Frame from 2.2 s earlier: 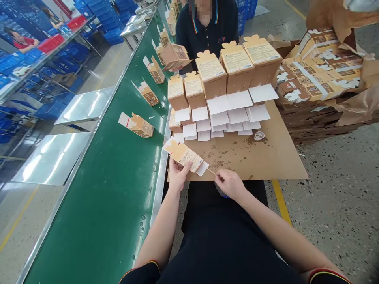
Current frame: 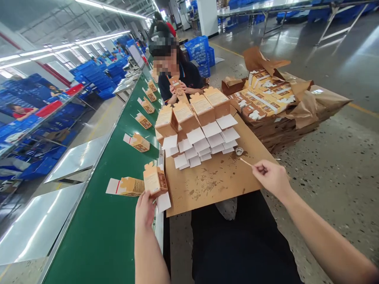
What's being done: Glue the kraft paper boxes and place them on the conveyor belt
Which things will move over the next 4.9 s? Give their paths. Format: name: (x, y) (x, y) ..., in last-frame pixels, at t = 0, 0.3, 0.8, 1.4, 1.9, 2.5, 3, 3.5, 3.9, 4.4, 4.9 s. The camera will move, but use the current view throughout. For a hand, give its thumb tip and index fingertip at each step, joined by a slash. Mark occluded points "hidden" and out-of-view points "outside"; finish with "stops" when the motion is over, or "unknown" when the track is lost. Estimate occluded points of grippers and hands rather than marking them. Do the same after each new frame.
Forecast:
thin wooden glue stick: (247, 163) (245, 152) (213, 191) (209, 194) (223, 191) (226, 188) (238, 179) (246, 171) (246, 153) (222, 179) (204, 203)
kraft paper box: (155, 181) (165, 199) (176, 185) (176, 185) (189, 188) (127, 202) (138, 139) stops
kraft paper box: hidden hidden hidden hidden hidden (156, 125) (156, 125) (156, 155) (156, 176) (175, 186) (175, 186)
left hand: (151, 188)/(152, 188) (174, 207)/(167, 194) (188, 192)/(178, 185) (190, 193)/(181, 185) (199, 198)/(188, 191) (144, 202)/(125, 206) (130, 158)/(130, 157) unknown
right hand: (251, 167)/(254, 173) (244, 151)/(251, 157) (221, 194)/(223, 200) (215, 197)/(218, 204) (230, 195)/(231, 202) (231, 191)/(234, 197) (243, 183)/(247, 189) (251, 175)/(253, 180) (248, 156)/(251, 159) (230, 182)/(231, 186) (213, 204)/(216, 212)

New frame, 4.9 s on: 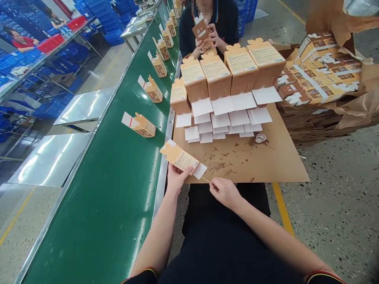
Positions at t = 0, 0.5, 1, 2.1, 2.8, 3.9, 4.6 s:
thin wooden glue stick: (206, 180) (222, 173) (224, 178) (255, 165) (267, 141) (249, 151) (223, 172)
kraft paper box: (181, 158) (190, 165) (192, 165) (149, 123) stops
kraft paper box: hidden hidden hidden (175, 82) (178, 159) (190, 159) (193, 161)
left hand: (193, 167)/(181, 158) (201, 175)/(184, 167) (198, 173)/(182, 168) (172, 72)/(171, 82) (184, 167)/(177, 155) (200, 169)/(186, 159) (205, 173)/(190, 162)
right hand: (214, 183)/(216, 190) (229, 178)/(229, 185) (232, 183)/(232, 191) (261, 171)/(259, 176) (268, 147)/(269, 150) (253, 159)/(252, 162) (229, 178)/(229, 184)

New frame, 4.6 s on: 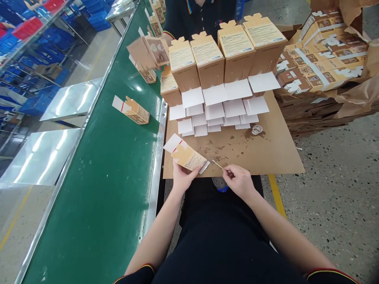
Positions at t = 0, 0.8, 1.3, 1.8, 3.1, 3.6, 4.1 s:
thin wooden glue stick: (219, 165) (231, 165) (243, 157) (265, 138) (209, 171) (226, 165) (224, 164)
kraft paper box: (188, 155) (123, 163) (131, 117) stops
kraft paper box: hidden (157, 72) (157, 72) (133, 63) (182, 155) (191, 163) (121, 163)
left hand: (200, 166)/(185, 156) (147, 162)/(121, 162) (101, 135)/(96, 128) (133, 70)/(133, 71) (195, 166)/(179, 155) (202, 171)/(187, 161) (139, 164)/(115, 164)
right hand: (225, 171)/(224, 177) (237, 170)/(236, 176) (249, 161)/(248, 167) (269, 146)/(268, 150) (217, 175)/(218, 182) (231, 171)/(230, 176) (230, 169)/(230, 175)

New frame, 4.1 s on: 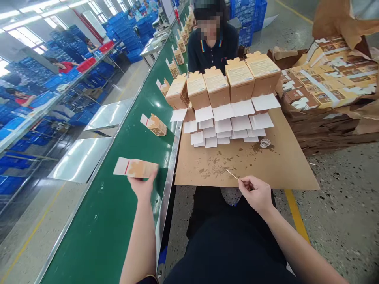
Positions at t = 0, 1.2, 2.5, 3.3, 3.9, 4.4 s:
thin wooden glue stick: (233, 175) (254, 167) (231, 170) (244, 166) (277, 147) (271, 145)
kraft paper box: (141, 168) (167, 104) stops
kraft paper box: (178, 92) (154, 110) hidden (143, 166) (160, 130) (160, 130)
kraft paper box: hidden (186, 107) (186, 107) (186, 107) (187, 106) (160, 117)
left hand: (155, 170)/(135, 169) (161, 124)/(160, 115) unknown
right hand: (238, 180)/(239, 187) (259, 173)/(258, 179) (236, 175)/(237, 181) (250, 171)/(252, 178) (279, 151)/(282, 156) (275, 150)/(274, 153)

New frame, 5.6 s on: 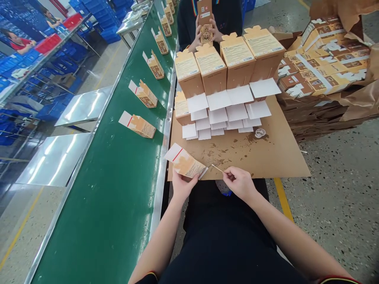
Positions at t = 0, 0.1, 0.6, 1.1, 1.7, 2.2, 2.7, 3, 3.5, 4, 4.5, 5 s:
thin wooden glue stick: (218, 169) (222, 170) (224, 171) (242, 163) (269, 139) (263, 135) (210, 177) (206, 181) (222, 170) (230, 171) (240, 166) (242, 169)
kraft paper box: (187, 163) (192, 164) (185, 165) (169, 87) stops
kraft paper box: (182, 108) (182, 108) (182, 108) (182, 108) (174, 113) (177, 157) (181, 158) (180, 157) (190, 166) (156, 168) (121, 163) (121, 163)
kraft paper box: hidden hidden hidden hidden hidden (168, 123) (168, 123) (168, 123) (168, 123) (168, 123) (168, 123) (155, 126)
left hand: (199, 173)/(183, 163) (201, 175)/(186, 166) (190, 173)/(174, 165) (136, 174)/(114, 178) (179, 116)/(177, 116) (177, 165)/(175, 156) (189, 165)/(178, 157) (190, 165)/(177, 159) (201, 175)/(189, 167) (174, 170)/(158, 168) (139, 178)/(124, 181) unknown
right hand: (225, 173)/(225, 178) (228, 174)/(228, 180) (231, 176)/(232, 182) (247, 168)/(247, 173) (272, 145)/(272, 148) (267, 138)/(269, 141) (218, 180)/(218, 187) (215, 183)/(216, 191) (230, 176)/(229, 181) (236, 175)/(237, 182) (245, 171)/(246, 176) (248, 174)/(248, 180)

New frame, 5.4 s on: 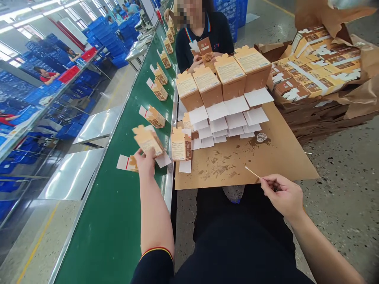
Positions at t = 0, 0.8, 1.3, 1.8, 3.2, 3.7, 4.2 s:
thin wooden glue stick: (253, 172) (228, 183) (236, 175) (245, 180) (268, 139) (217, 176) (217, 171)
kraft paper box: (149, 142) (207, 163) (212, 166) (188, 181) (145, 159) stops
kraft paper box: (181, 144) (181, 144) (181, 144) (181, 144) (182, 172) (188, 162) (191, 165)
left hand: (154, 145)/(146, 146) (216, 171)/(199, 162) (221, 175)/(201, 166) (196, 180)/(178, 175) (183, 174)/(179, 165) (196, 167)/(184, 160) (202, 170)/(186, 161)
right hand: (259, 178)/(260, 184) (235, 187)/(238, 195) (244, 181)/(244, 187) (252, 185)/(253, 192) (268, 139)/(275, 144) (225, 180)/(226, 186) (225, 175)/(226, 181)

